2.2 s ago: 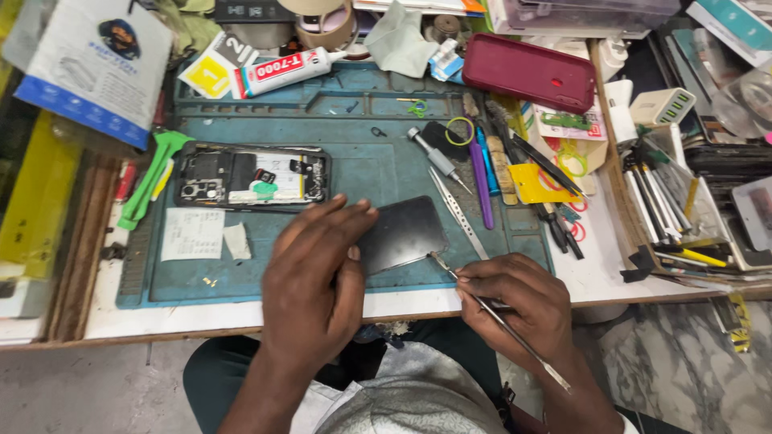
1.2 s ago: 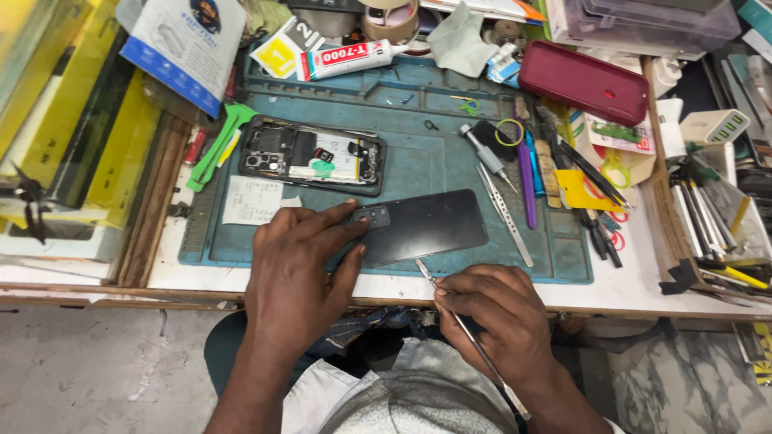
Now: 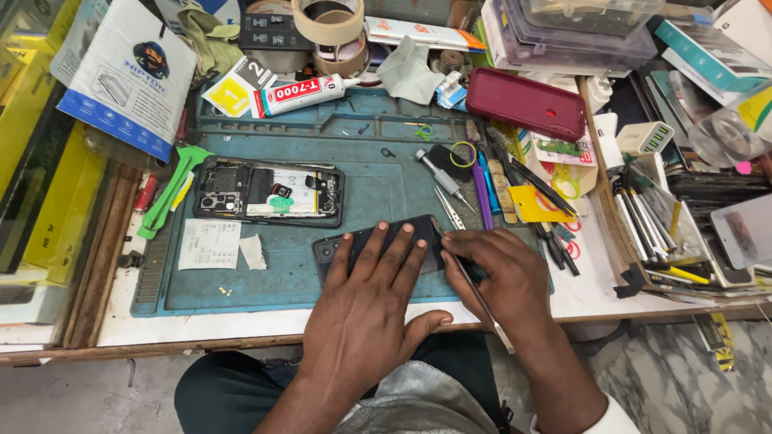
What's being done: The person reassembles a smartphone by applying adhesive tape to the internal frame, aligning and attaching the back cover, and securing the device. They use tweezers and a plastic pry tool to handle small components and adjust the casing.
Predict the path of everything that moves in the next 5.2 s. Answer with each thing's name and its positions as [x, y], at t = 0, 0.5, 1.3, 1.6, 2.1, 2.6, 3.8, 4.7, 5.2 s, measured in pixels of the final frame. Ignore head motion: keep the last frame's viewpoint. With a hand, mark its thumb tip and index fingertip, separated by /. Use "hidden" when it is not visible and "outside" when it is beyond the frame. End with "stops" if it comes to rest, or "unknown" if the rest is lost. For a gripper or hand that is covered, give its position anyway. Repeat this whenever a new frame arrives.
dark phone back cover: [376, 250] [377, 251] [396, 259] [411, 257] [418, 261] [419, 262] [417, 263] stops
thin metal pry tool: [474, 288] [474, 289] [486, 293] [494, 281] [457, 240] [451, 239] [431, 189] [445, 230] [455, 227]
left hand: [447, 317]/[416, 242] [446, 314]/[417, 242] [436, 336]/[432, 282] [446, 352]/[454, 292] [446, 336]/[430, 288] [450, 333]/[433, 288] [452, 332]/[427, 297] [397, 333]/[376, 306] [376, 327]/[363, 304]
right hand: [445, 256]/[450, 242] [446, 261]/[449, 246] [452, 269]/[444, 246] [454, 263]/[448, 242] [414, 247]/[408, 239] [410, 249]/[401, 240] [388, 199]/[377, 207] [399, 234]/[395, 239] [406, 229]/[407, 229]

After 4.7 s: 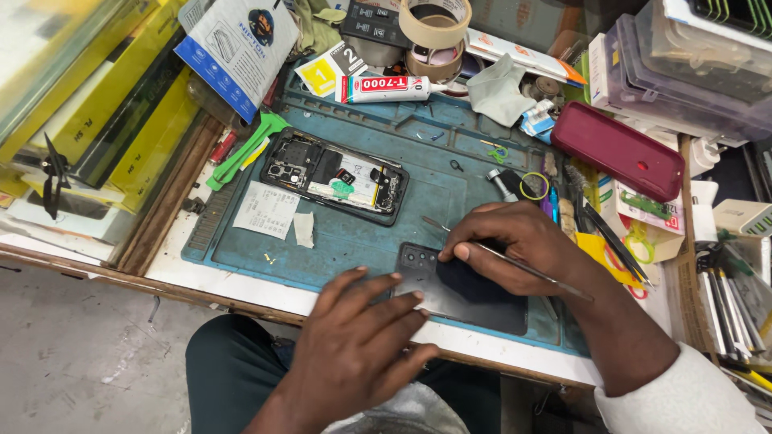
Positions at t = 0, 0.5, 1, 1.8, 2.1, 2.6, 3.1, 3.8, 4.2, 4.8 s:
dark phone back cover: [462, 289] [462, 289] [462, 289] [462, 289] [459, 289] [466, 279] [479, 235] [470, 250] [475, 261] [473, 265]
thin metal pry tool: [509, 259] [519, 260] [524, 256] [510, 244] [501, 278] [517, 246] [568, 221] [557, 228] [553, 235] [547, 238]
left hand: [433, 352]/[418, 318] [413, 339]/[406, 312] [420, 343]/[409, 309] [390, 293]/[377, 285] [370, 285]/[357, 261] [393, 302]/[386, 283] [447, 255]/[428, 251] [409, 224]/[417, 240] [407, 225]/[414, 227] [398, 223]/[411, 236]
right hand: [459, 251]/[453, 255] [467, 248]/[467, 248] [472, 230]/[458, 219] [465, 232]/[461, 231] [451, 260]/[452, 250] [462, 257]/[470, 244] [501, 211]/[528, 198] [490, 226]/[517, 216] [488, 238]/[515, 228] [482, 246]/[505, 233]

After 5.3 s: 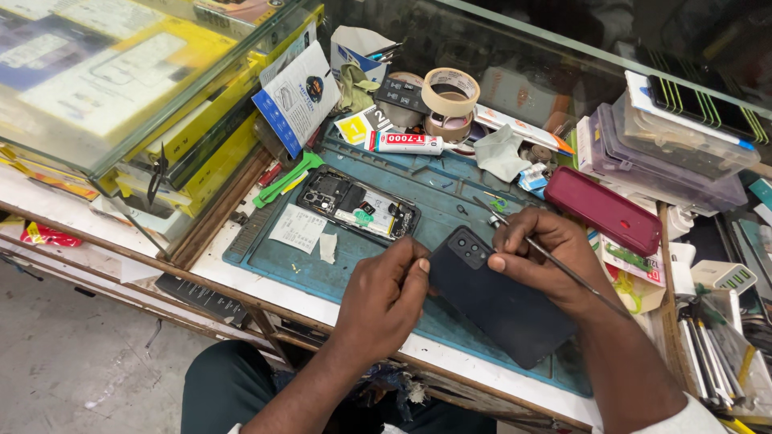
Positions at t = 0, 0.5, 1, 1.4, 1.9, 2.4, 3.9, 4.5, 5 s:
dark phone back cover: [501, 297] [477, 270] [481, 269] [481, 269] [484, 274] [460, 229] [350, 202] [414, 205] [438, 287]
thin metal pry tool: [551, 258] [548, 258] [547, 252] [555, 263] [550, 270] [510, 241] [383, 211] [452, 211] [477, 308]
left hand: [426, 259]/[425, 273] [414, 249]/[426, 248] [416, 254]/[429, 251] [410, 248]/[423, 242] [390, 260]/[413, 237] [305, 219]/[307, 214] [280, 201]/[282, 211] [280, 202]/[284, 211] [287, 206]/[288, 213]
right hand: [495, 264]/[514, 253] [495, 254]/[498, 243] [498, 256]/[506, 247] [517, 257]/[487, 254] [526, 280]/[484, 268] [467, 262]/[474, 230] [354, 240]/[359, 199] [410, 241]/[417, 201] [442, 334]/[443, 298]

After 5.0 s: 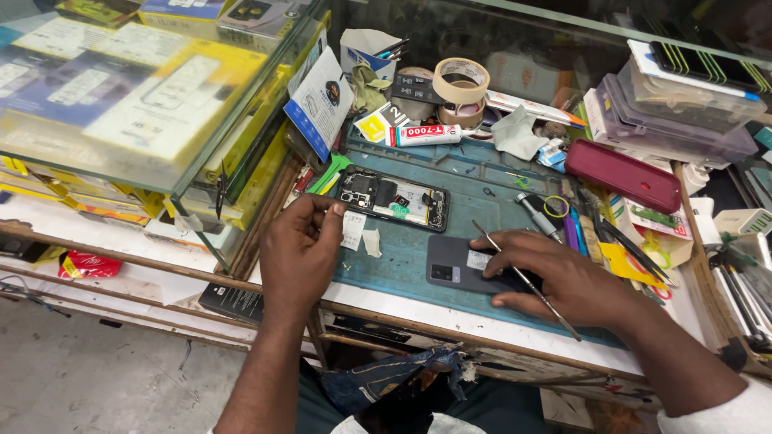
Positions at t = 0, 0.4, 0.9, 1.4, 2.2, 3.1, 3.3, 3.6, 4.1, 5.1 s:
thin metal pry tool: [526, 280] [528, 281] [540, 227] [554, 243] [548, 247] [555, 245] [553, 244] [542, 243] [545, 232] [545, 232]
small black phone component: [401, 200] [401, 200] [401, 200] [401, 200] [402, 208] [380, 188] [388, 186] [407, 188] [435, 168] [419, 201]
left hand: [339, 206]/[339, 212] [341, 207]/[340, 213] [354, 213]/[348, 210] [400, 206]/[393, 190] [399, 209]/[396, 202] [378, 193]/[372, 187] [383, 196]/[378, 187] [401, 193]/[396, 187] [432, 169]/[432, 160] [413, 196]/[414, 186]
right hand: [497, 308]/[492, 275] [497, 308]/[492, 277] [505, 227]/[505, 215] [511, 234]/[510, 226] [539, 235]/[528, 236] [540, 241]/[525, 227] [533, 245]/[524, 219] [534, 249]/[521, 219] [574, 171]/[572, 161] [545, 193]/[548, 182]

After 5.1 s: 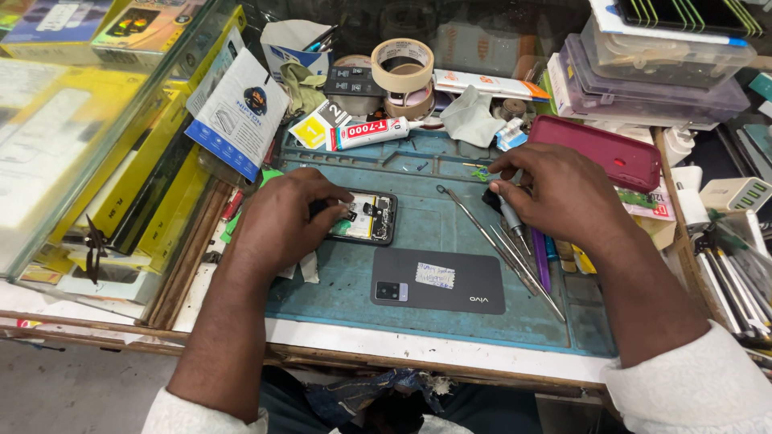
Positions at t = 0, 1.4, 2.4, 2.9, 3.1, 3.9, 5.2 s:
cream masking tape roll: [402, 65] [410, 30] [460, 168] [454, 189] [455, 190] [445, 199] [439, 157]
left hand: [341, 212]/[342, 199] [400, 58]/[399, 40] [467, 211]/[482, 100] [450, 237]/[485, 126] [450, 239]/[487, 126] [438, 248]/[479, 127] [439, 202]/[447, 171]
right hand: [494, 188]/[499, 172] [509, 169]/[514, 156] [470, 198]/[487, 136] [468, 227]/[483, 178] [468, 230]/[484, 180] [485, 201]/[479, 183] [503, 192]/[505, 191]

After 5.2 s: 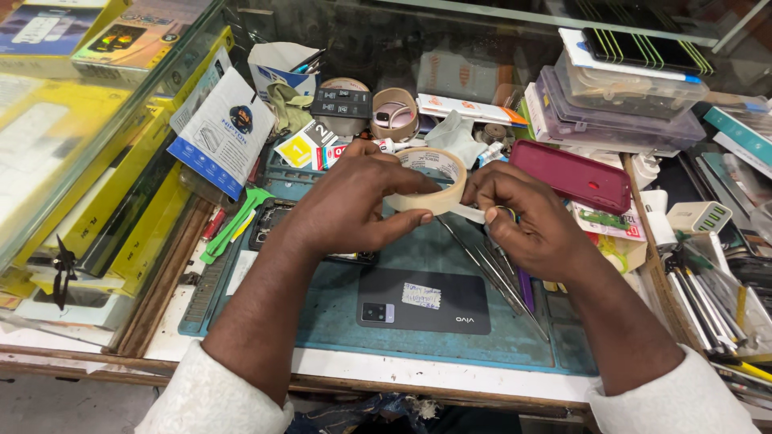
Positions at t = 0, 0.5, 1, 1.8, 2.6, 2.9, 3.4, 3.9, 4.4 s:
cream masking tape roll: [425, 180] [418, 169] [416, 175] [364, 114] [363, 85] [347, 90] stops
small strip of masking tape: [469, 213] [454, 202] [449, 197] [497, 158] [458, 199] [427, 216] [418, 223] [435, 214] [427, 222]
small black phone component: [337, 232] [337, 232] [337, 232] [337, 232] [337, 232] hidden hidden hidden [331, 248]
left hand: [424, 223]/[431, 192] [428, 198]/[423, 190] [427, 191]/[424, 178] [372, 116]/[362, 124] [379, 107]/[375, 77] [428, 244]/[423, 200] [403, 229]/[393, 224] [360, 222]/[359, 206] [316, 244]/[319, 238]
right hand: [486, 214]/[487, 213] [462, 219]/[480, 219] [460, 210]/[474, 213] [508, 171]/[524, 173] [463, 203]/[495, 202] [439, 219]/[468, 218] [434, 220]/[455, 203] [447, 213]/[474, 170] [436, 225]/[453, 174]

